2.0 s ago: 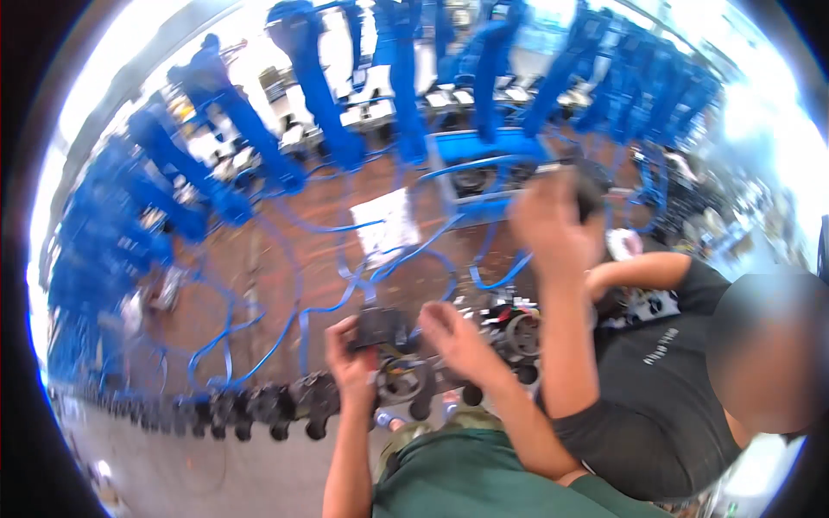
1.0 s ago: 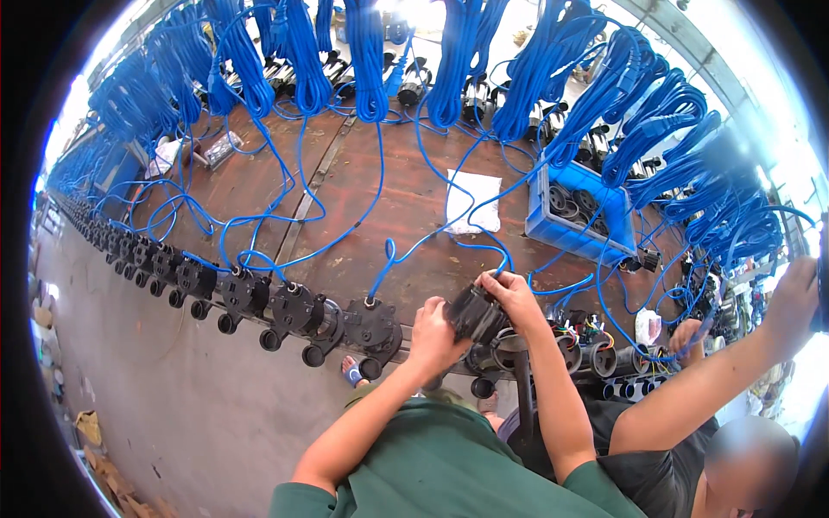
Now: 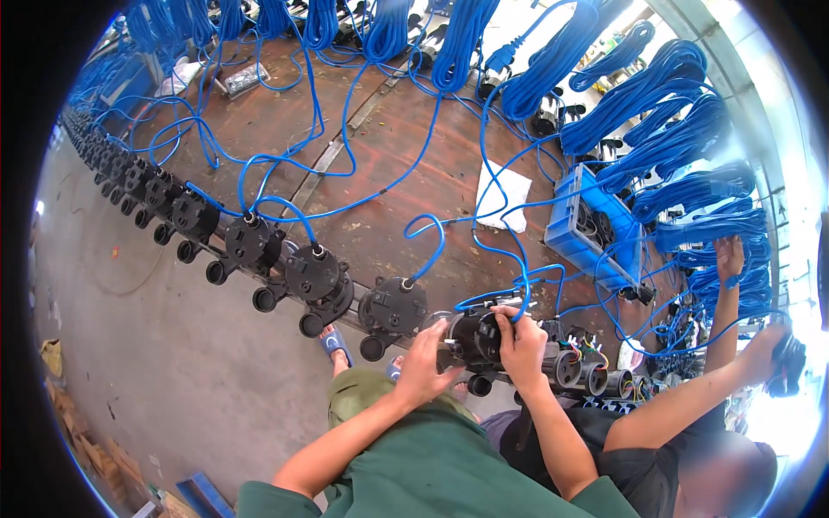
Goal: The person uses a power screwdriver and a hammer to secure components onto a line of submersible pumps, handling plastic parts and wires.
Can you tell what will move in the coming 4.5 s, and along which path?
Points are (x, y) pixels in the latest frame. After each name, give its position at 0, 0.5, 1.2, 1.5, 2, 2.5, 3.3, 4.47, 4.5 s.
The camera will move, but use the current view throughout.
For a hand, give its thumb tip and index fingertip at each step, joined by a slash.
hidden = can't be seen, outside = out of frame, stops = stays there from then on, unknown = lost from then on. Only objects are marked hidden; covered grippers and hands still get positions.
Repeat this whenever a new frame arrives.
steel hammer with dark handle: (547, 360) (547, 360) (547, 360) (547, 360) (533, 359) (549, 395) (525, 381) (525, 361) (526, 357)
left hand: (458, 366)/(446, 322) (445, 359)/(454, 331) (431, 363)/(434, 315) (470, 341)/(457, 295) (468, 341)/(466, 311) (471, 341)/(473, 311) (468, 344)/(471, 312) (483, 369)/(483, 314) (483, 369)/(482, 313)
right hand: (500, 314)/(499, 310) (504, 317)/(508, 311) (481, 317)/(487, 314) (476, 317)/(482, 312) (524, 393)/(543, 386) (526, 409)/(532, 409) (509, 406)/(501, 419) (513, 384)/(520, 388) (515, 384)/(519, 391)

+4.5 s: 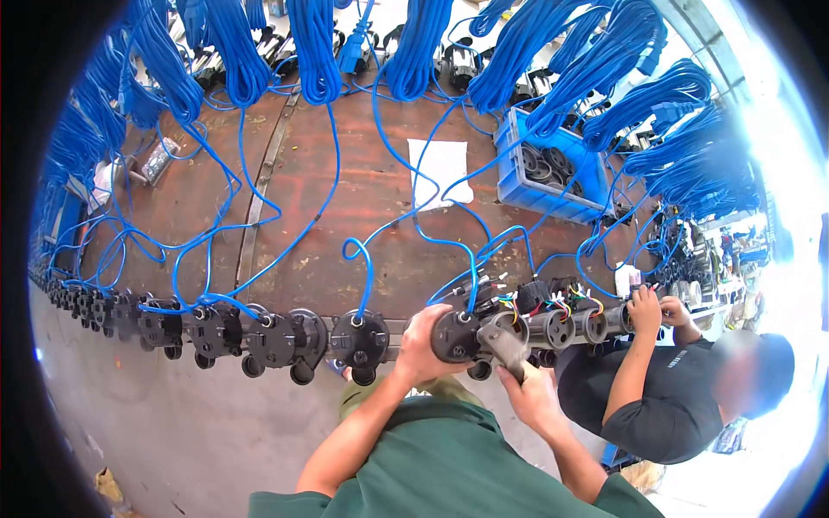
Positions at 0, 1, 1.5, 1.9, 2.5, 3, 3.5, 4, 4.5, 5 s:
steel hammer with dark handle: (504, 346) (511, 345) (520, 358) (460, 347) (501, 327) (532, 359) (483, 419) (477, 412) (475, 401) (492, 407)
left hand: (469, 363)/(449, 311) (463, 361)/(439, 309) (456, 360)/(431, 314) (465, 357)/(438, 312) (468, 357)/(447, 329) (433, 377)/(409, 361) (438, 378)/(425, 360) (433, 393)/(423, 378) (430, 381)/(423, 364) (437, 405)/(397, 364)
right hand: (502, 373)/(510, 376) (508, 374)/(508, 378) (509, 388)/(507, 397) (475, 372)/(480, 363) (506, 347)/(523, 365) (514, 380)/(514, 362) (493, 423)/(497, 415) (483, 420)/(490, 414) (481, 410)/(489, 408) (492, 419)/(502, 418)

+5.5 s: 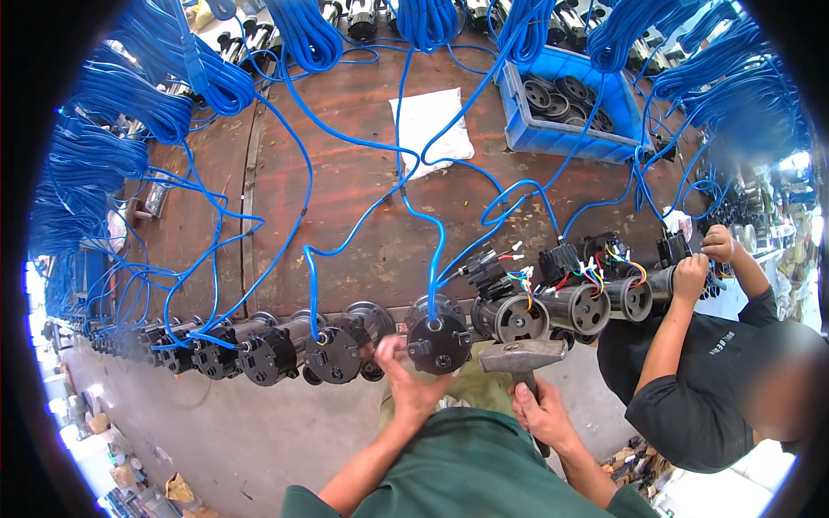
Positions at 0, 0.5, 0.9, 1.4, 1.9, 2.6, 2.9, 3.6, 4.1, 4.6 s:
black pump cap with blue cable: (438, 343) (438, 343) (437, 341) (442, 335) (450, 331) (449, 335) (451, 328) (439, 341) stops
steel hammer with dark handle: (522, 361) (532, 351) (529, 364) (504, 378) (506, 345) (577, 375) (518, 332) (567, 349) (545, 359) (536, 353)
left hand: (455, 370)/(404, 328) (456, 381)/(444, 352) (466, 363)/(407, 309) (467, 348)/(425, 305) (471, 347)/(425, 306) (470, 348)/(426, 309) (470, 346)/(426, 304) (453, 373)/(435, 362) (442, 374)/(431, 368) (444, 355)/(436, 351)
right hand: (517, 385)/(515, 396) (521, 377)/(518, 386) (516, 392)/(521, 384) (477, 403)/(488, 392) (505, 376)/(516, 369) (520, 405)/(527, 391) (518, 369)/(532, 374) (541, 381)/(555, 389) (527, 388)/(541, 393) (523, 385)/(540, 389)

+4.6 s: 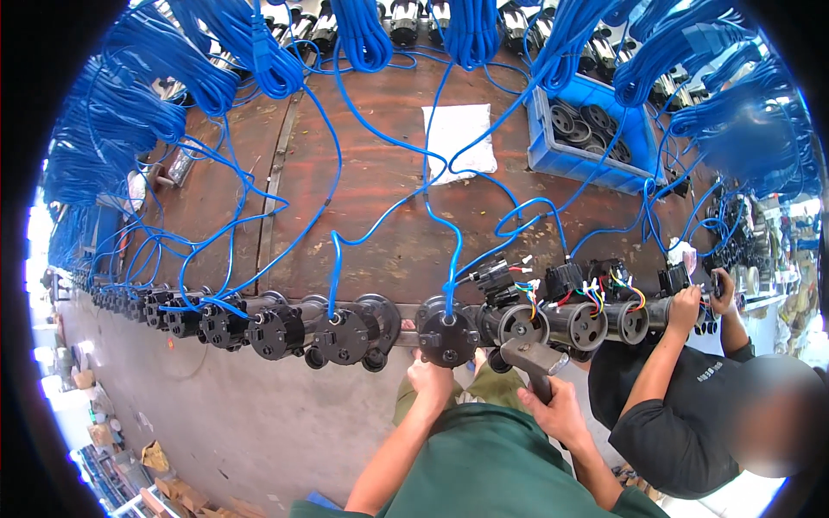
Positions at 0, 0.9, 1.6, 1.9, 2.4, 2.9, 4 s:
steel hammer with dark handle: (534, 363) (552, 348) (540, 372) (535, 387) (490, 403) (472, 351) (585, 330)
left hand: (443, 358)/(436, 353) (423, 389)/(403, 372) (456, 361)/(442, 349) (453, 361)/(441, 348) (458, 376)/(410, 337) (471, 346)/(422, 309) (467, 349)/(414, 307)
right hand: (518, 391)/(533, 398) (532, 380)/(547, 385) (527, 396)/(539, 401) (520, 407)/(531, 403) (495, 418)/(504, 398) (482, 403)/(488, 410) (563, 365)/(554, 386)

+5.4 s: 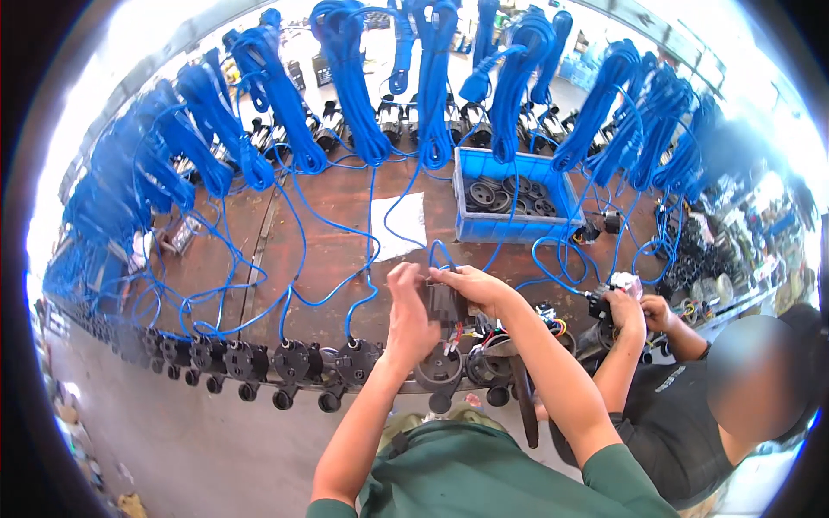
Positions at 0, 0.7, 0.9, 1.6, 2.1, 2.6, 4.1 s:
steel hammer with dark handle: (516, 356) (516, 356) (516, 356) (516, 356) (516, 356) (516, 356) (519, 376)
black pump cap with blue cable: (442, 300) (454, 321) (459, 318) (464, 338) (457, 343) (442, 358) (437, 366)
left hand: (435, 311)/(414, 268) (463, 343)/(429, 321) (467, 341)/(412, 311) (467, 364)/(420, 330) (456, 372)/(429, 347) (421, 387)/(417, 352) (442, 370)/(431, 345)
right hand: (432, 272)/(429, 287) (461, 302)/(443, 299) (466, 296)/(455, 300) (458, 298)/(458, 316) (450, 304)/(455, 316) (425, 342)/(428, 336) (510, 413)/(517, 412)

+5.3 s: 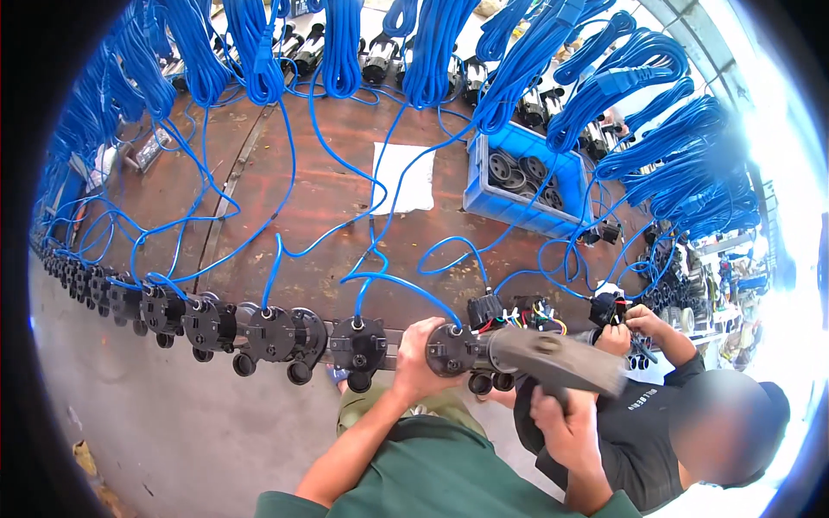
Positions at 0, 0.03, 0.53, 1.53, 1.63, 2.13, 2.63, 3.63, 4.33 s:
steel hammer with dark handle: (557, 363) (576, 367) (506, 358) (501, 363) (518, 372) (505, 389) (550, 378) (498, 405) (480, 416)
black pump cap with blue cable: (451, 350) (452, 351) (457, 354) (447, 357) (442, 357) (418, 369) stops
left hand: (465, 371)/(444, 322) (465, 372)/(445, 323) (465, 372)/(449, 323) (462, 370)/(439, 320) (454, 377)/(426, 327) (439, 394)/(430, 380) (434, 396)/(423, 379) (435, 398)/(425, 378) (434, 403)/(420, 389)
right hand: (538, 397)/(524, 393) (533, 393)/(525, 386) (515, 388)/(513, 387) (502, 397)/(510, 406) (515, 404)/(518, 416) (503, 411)/(500, 431) (534, 397)/(527, 422) (486, 418)/(488, 409) (476, 433)/(482, 427)

